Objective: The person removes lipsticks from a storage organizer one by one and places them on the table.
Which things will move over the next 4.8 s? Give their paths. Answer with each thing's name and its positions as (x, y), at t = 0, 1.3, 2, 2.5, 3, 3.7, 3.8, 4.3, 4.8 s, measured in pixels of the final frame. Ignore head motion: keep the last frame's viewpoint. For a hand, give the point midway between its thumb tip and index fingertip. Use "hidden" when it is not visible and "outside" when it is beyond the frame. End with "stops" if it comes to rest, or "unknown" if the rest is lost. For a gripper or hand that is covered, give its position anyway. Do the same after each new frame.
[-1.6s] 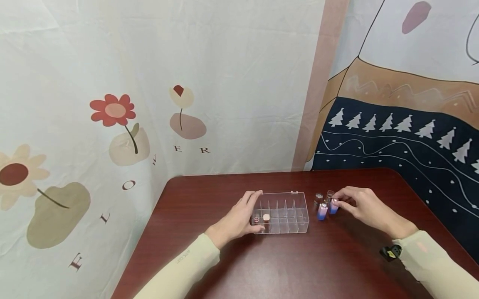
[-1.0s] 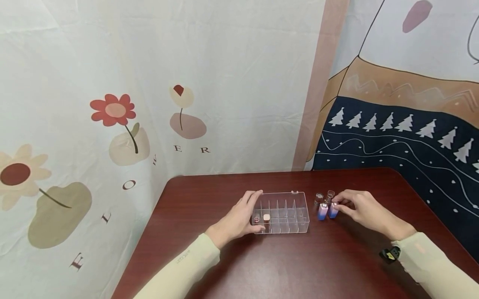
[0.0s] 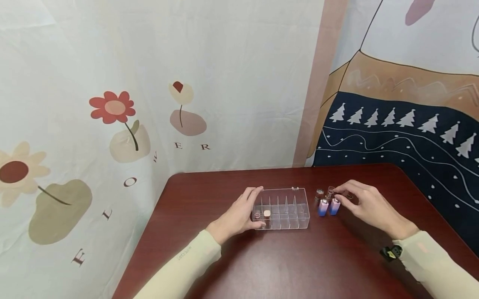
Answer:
brown lipstick with beige square top: (267, 218) (267, 218) (267, 218) (266, 217) (266, 217) (269, 213) (272, 211) (284, 204) (298, 198)
right hand: (329, 197) (272, 210) (259, 216) (258, 216) (258, 216) (263, 208) (265, 207) (279, 201) (294, 195)

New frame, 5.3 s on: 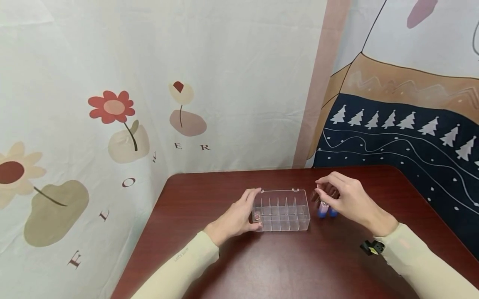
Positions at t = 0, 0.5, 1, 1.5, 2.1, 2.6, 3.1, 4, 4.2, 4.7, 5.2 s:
brown lipstick with beige square top: (316, 194) (331, 191) (341, 190) (348, 192) (351, 195) (346, 207) stops
right hand: (312, 190) (328, 185) (339, 183) (345, 187) (349, 189) (343, 199) (340, 203) (341, 203) (342, 201) (329, 198) (300, 201)

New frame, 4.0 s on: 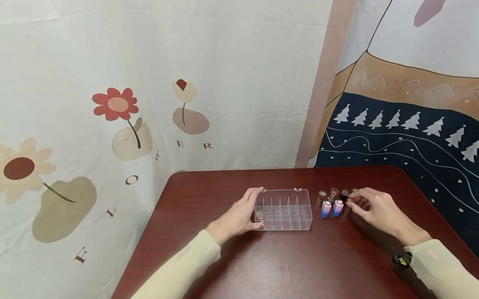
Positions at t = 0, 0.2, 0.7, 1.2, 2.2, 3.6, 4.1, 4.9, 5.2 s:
clear-capped rose gold lipstick: (259, 218) (259, 218) (259, 218) (259, 218) (259, 218) (259, 217) (261, 213) (269, 211) (279, 208)
right hand: (343, 203) (345, 201) (332, 198) (303, 200) (263, 211) (252, 217) (254, 214) (263, 208) (273, 205)

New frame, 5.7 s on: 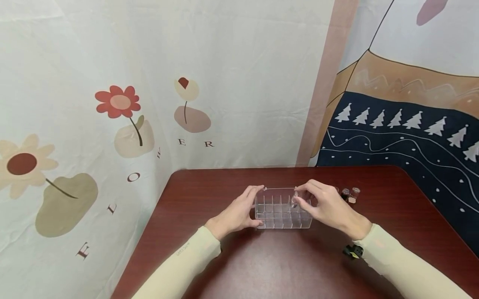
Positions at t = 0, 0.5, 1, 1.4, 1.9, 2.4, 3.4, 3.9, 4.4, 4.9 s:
clear-capped rose gold lipstick: (295, 202) (313, 195) (333, 190) (344, 189) (357, 189) (364, 193) (359, 205) (357, 207) stops
right hand: (290, 198) (310, 191) (331, 186) (344, 185) (356, 185) (364, 187) (357, 200) (355, 201) (356, 200) (357, 195)

